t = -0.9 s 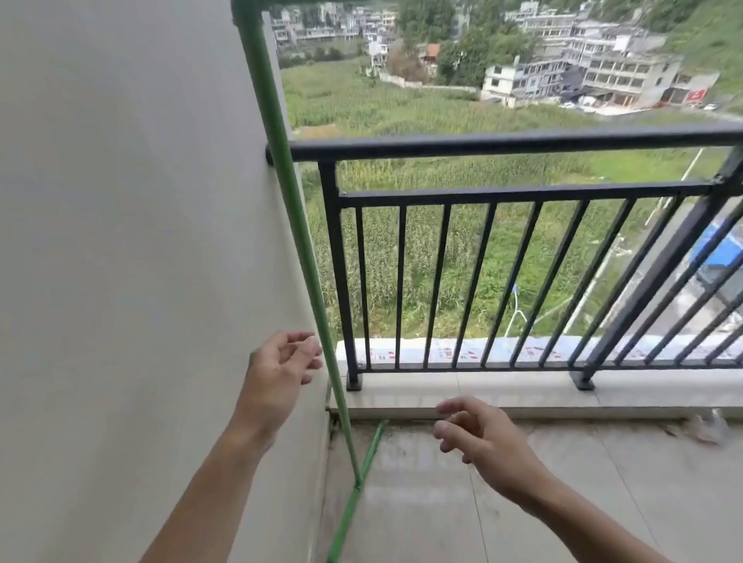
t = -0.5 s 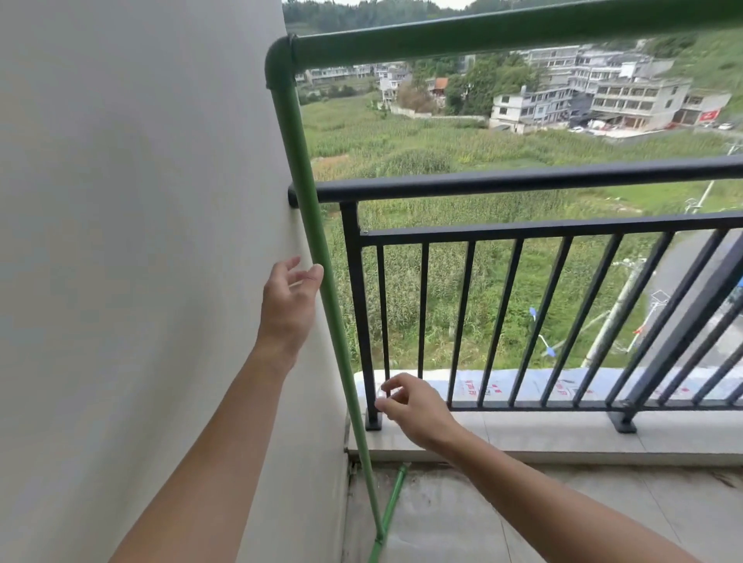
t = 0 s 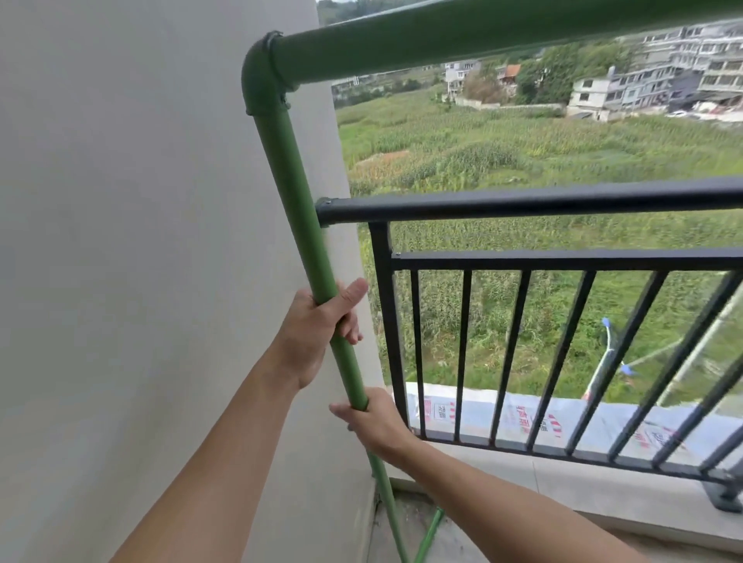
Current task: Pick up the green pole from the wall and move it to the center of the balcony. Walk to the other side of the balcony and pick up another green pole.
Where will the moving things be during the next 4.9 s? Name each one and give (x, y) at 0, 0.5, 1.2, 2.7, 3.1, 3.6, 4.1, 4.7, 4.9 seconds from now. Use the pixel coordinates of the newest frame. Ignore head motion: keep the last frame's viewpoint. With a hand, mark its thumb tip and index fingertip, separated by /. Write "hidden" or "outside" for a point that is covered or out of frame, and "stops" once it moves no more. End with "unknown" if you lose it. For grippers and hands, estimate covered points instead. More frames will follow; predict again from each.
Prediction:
green pole clothes rack: (324, 284) (549, 270) outside hidden outside outside hidden hidden hidden
left hand: (370, 280)/(348, 316) (635, 336)/(564, 340) unknown
right hand: (330, 406)/(353, 415) (494, 416)/(515, 444) outside outside outside outside unknown

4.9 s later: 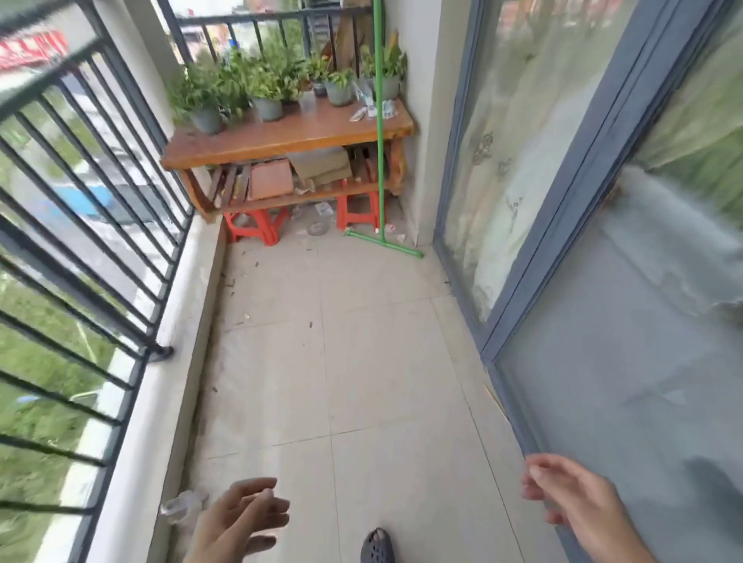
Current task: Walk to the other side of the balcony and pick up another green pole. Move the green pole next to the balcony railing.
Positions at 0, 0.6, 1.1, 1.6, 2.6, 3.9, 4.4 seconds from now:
green pole clothes rack: (380, 110) (380, 110) (380, 110) (380, 110) outside (126, 6) (113, 14)
left hand: (271, 494)/(282, 490) (343, 227)/(349, 230) (348, 148)/(344, 158) (350, 64)/(354, 66) outside outside/(151, 10) (135, 3)/(139, 13)
right hand: (530, 474)/(524, 470) (494, 238)/(491, 237) (447, 147)/(444, 147) (420, 94)/(418, 94) (343, 59)/(346, 63) (177, 79)/(177, 80) (168, 79)/(168, 81)

